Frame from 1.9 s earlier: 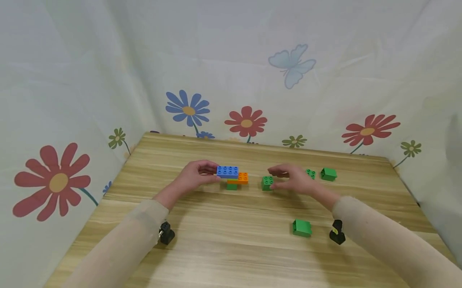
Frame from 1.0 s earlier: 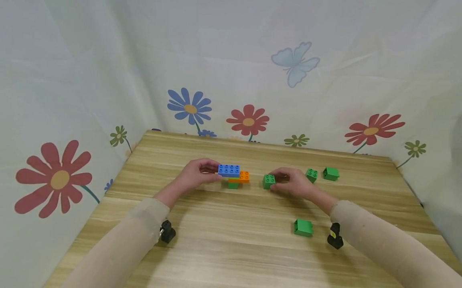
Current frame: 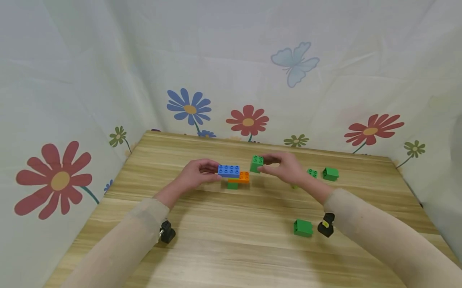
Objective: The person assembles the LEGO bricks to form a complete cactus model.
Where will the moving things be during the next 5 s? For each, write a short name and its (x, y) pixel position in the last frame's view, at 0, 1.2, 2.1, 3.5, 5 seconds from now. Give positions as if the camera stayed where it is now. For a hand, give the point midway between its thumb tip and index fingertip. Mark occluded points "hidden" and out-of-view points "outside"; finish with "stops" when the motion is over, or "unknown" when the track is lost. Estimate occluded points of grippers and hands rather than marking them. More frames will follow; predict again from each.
green square LEGO brick: (257, 164) (234, 158) (223, 160) stops
right hand: (254, 163) (231, 158) (220, 161) (216, 161) (219, 165)

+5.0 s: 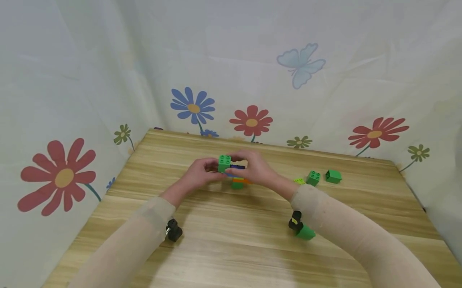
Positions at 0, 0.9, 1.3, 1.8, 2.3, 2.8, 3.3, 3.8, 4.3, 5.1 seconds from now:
green square LEGO brick: (224, 163) (224, 163) (223, 162) (225, 159) (226, 159) (226, 159) (226, 158) (228, 157) stops
left hand: (222, 170) (222, 169) (221, 169) (223, 180) (230, 180) (234, 180) (235, 179) stops
right hand: (222, 165) (237, 169) (236, 171) (236, 172) (236, 173) (244, 170) (253, 169) (264, 171) (279, 169) (289, 179)

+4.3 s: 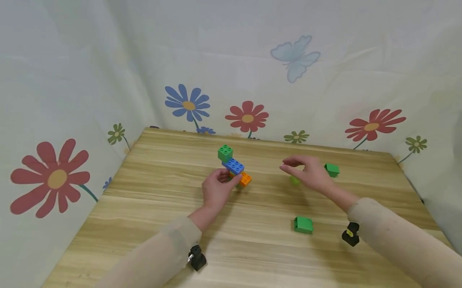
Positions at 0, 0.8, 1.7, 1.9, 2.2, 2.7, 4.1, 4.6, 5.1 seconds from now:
lime green LEGO brick: (295, 180) (297, 176) (294, 186) (294, 187) (294, 188) (294, 187) (255, 174) (251, 175) (250, 175)
right hand: (276, 165) (287, 174) (287, 184) (287, 185) (290, 183) (287, 186) (248, 175) (244, 176) (243, 178)

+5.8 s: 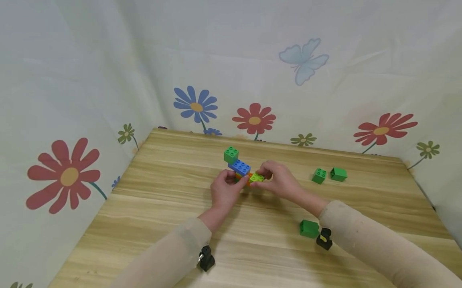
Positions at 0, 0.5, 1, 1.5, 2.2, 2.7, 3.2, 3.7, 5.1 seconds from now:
green square LEGO brick: (310, 229) (310, 229) (310, 229) (310, 229) (310, 229) (310, 229) (310, 229) (304, 222) (286, 197)
right hand: (250, 181) (249, 180) (256, 181) (276, 191) (287, 199) (295, 213) (299, 223) (296, 220) (279, 196)

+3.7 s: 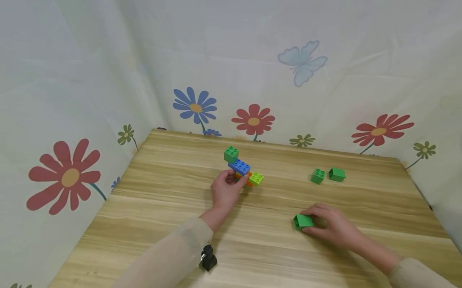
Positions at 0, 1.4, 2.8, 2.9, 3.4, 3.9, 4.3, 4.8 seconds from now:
green square LEGO brick: (303, 222) (285, 197) (282, 196) (283, 196) (290, 190) (298, 192) (293, 194) (291, 194)
right hand: (295, 220) (278, 197) (279, 195) (279, 193) (287, 187) (291, 189) (285, 191) (281, 189)

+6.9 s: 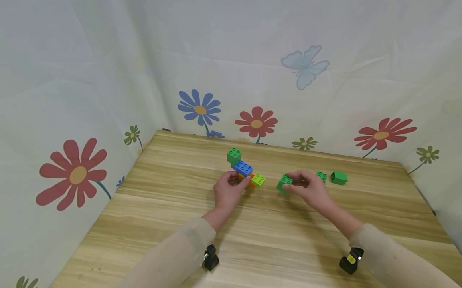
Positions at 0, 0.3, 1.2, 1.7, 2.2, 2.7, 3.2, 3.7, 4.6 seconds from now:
green square LEGO brick: (284, 184) (277, 177) (262, 173) stops
right hand: (279, 180) (272, 175) (258, 172) (256, 172) stops

